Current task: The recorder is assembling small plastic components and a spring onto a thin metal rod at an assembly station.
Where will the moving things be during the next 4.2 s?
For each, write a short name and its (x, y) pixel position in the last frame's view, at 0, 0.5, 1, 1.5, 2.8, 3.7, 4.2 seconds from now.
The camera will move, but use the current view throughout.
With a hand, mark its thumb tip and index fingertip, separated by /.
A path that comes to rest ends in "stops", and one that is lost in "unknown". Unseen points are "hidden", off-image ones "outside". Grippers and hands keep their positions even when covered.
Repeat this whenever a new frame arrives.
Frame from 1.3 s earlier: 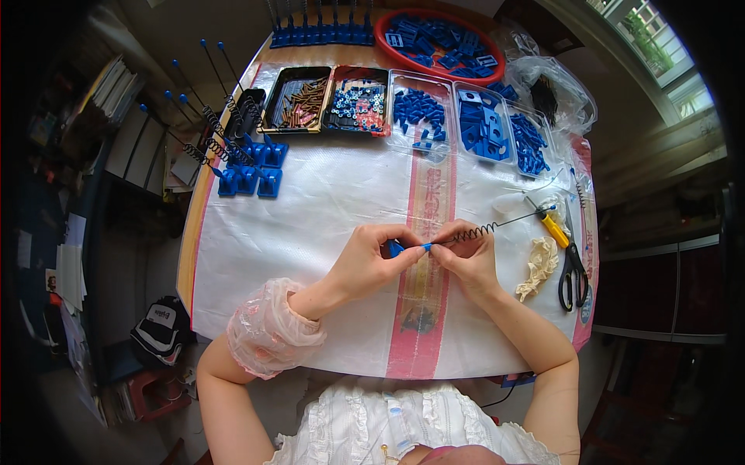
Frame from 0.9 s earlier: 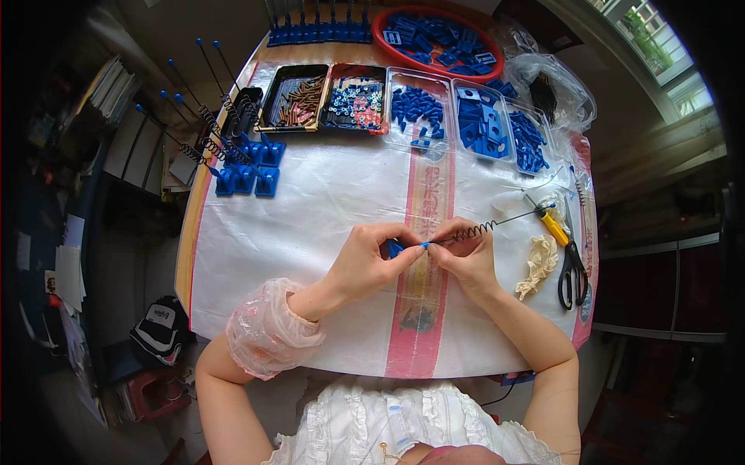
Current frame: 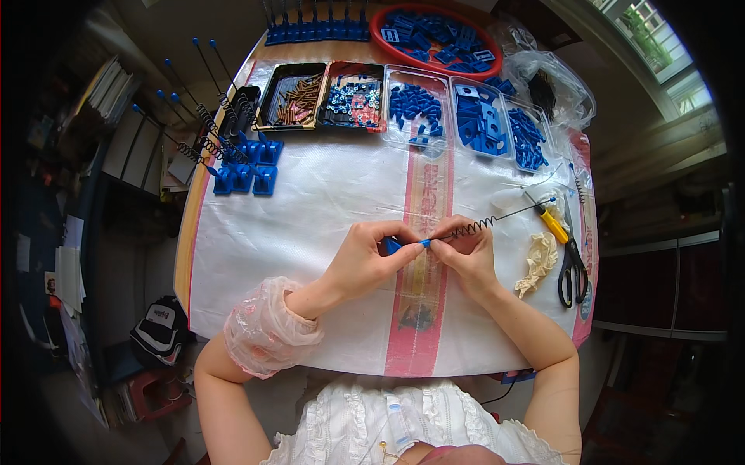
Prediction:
black coiled metal rod with blue tip: (485, 222) (485, 223) (486, 223) (487, 221) (487, 239) (487, 220) (488, 226)

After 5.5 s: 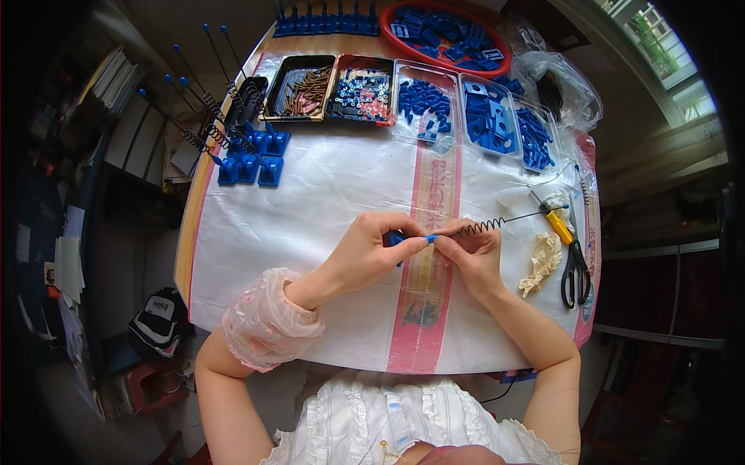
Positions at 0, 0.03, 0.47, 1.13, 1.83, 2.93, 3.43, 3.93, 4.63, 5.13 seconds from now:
black coiled metal rod with blue tip: (495, 223) (495, 223) (494, 222) (497, 228) (500, 245) (499, 252) (499, 255) (499, 252) (497, 221) (493, 217)
blue plastic base with stem: (396, 239) (396, 239) (394, 241) (394, 240) (401, 248) (401, 253) (400, 254) (400, 254) (396, 244) (399, 247)
right hand: (438, 240)/(437, 235) (437, 240)/(436, 235) (437, 243)/(436, 237) (437, 245)/(436, 238) (439, 249)/(438, 241) (439, 254)/(437, 247) (437, 257)/(437, 250) (437, 256)/(437, 249) (443, 240)/(438, 238) (443, 239)/(440, 237)

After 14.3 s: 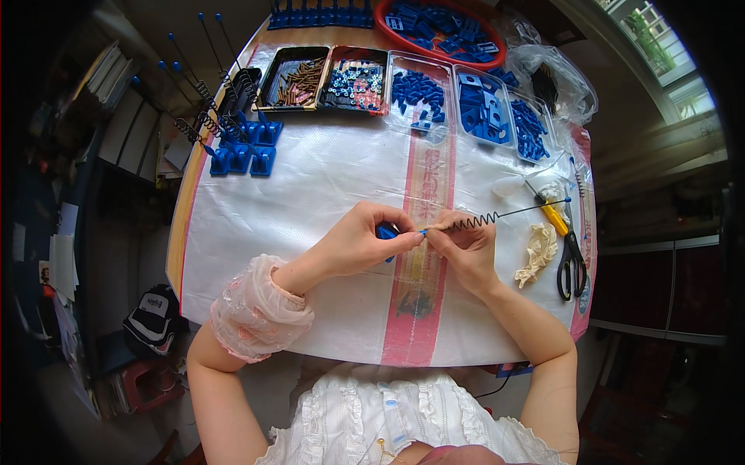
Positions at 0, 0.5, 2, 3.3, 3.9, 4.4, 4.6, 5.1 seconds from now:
blue plastic base with stem: (387, 234) (389, 234) (388, 235) (390, 249) (387, 237) stops

